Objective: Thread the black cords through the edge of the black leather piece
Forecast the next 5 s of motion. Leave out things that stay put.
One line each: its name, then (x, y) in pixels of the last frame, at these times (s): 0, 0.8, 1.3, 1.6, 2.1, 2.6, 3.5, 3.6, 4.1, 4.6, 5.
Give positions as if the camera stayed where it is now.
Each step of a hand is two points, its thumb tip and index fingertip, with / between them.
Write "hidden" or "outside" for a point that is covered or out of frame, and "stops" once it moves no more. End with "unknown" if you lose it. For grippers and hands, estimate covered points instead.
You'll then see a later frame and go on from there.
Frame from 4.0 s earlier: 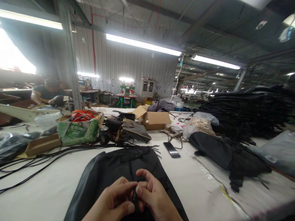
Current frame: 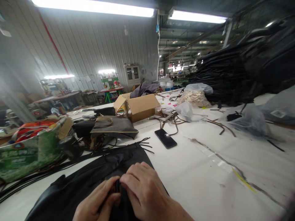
black leather piece: (99, 187) (97, 191) (90, 200) (90, 202) (91, 202) (88, 202) (89, 211) (85, 210) (85, 202) (92, 191) (93, 189)
short black cord: hidden hidden hidden hidden hidden hidden hidden hidden (126, 189) (135, 177) (132, 184)
right hand: (126, 183)/(123, 185) (123, 182)/(127, 191) (127, 180)/(123, 187) (126, 182)/(122, 189) (127, 182)/(122, 188) (127, 180)/(121, 186) (177, 206)/(157, 206) (169, 219)/outside (127, 198)/(122, 196) (136, 183)/(126, 181) (131, 193)/(125, 190)

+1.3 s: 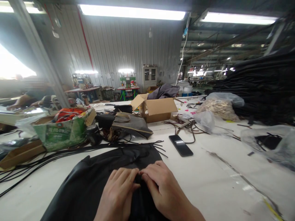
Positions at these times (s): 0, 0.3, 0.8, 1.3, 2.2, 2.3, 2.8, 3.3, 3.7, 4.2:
black leather piece: (113, 183) (113, 185) (114, 185) (112, 184) (110, 192) (107, 190) (108, 184) (114, 176) (115, 175) (116, 174)
short black cord: hidden hidden hidden hidden hidden hidden (145, 183) (153, 175) (149, 181) (149, 180)
left hand: (133, 181)/(140, 171) (132, 182)/(141, 172) (133, 183)/(140, 173) (137, 185)/(138, 169) (132, 172)/(133, 162) (133, 173)/(134, 163) (137, 178)/(140, 169) (139, 181)/(141, 171) stops
right hand: (145, 175)/(140, 181) (143, 177)/(140, 182) (144, 177)/(140, 181) (145, 176)/(139, 179) (194, 215)/(174, 208) outside (146, 191)/(141, 188) (153, 180)/(145, 176) (148, 188)/(143, 184) (148, 185)/(143, 179)

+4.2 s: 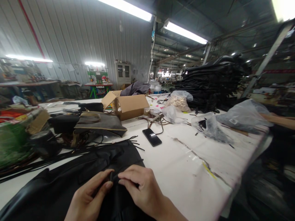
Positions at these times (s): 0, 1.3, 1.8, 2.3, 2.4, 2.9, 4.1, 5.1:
black leather piece: (81, 184) (78, 190) (75, 193) (71, 196) (71, 196) (69, 198) (69, 200) (70, 202)
left hand: (112, 183)/(112, 171) (112, 182)/(115, 173) (113, 183)/(116, 174) (113, 184)/(117, 173) (113, 183)/(118, 173) (112, 184)/(118, 173) (112, 183)/(119, 173) (116, 179)/(112, 196)
right hand: (120, 183)/(115, 179) (121, 182)/(118, 182) (118, 182)/(115, 184) (123, 181)/(117, 183) (123, 181)/(117, 184) (122, 181)/(116, 184) (122, 179)/(117, 184) (124, 180)/(120, 184)

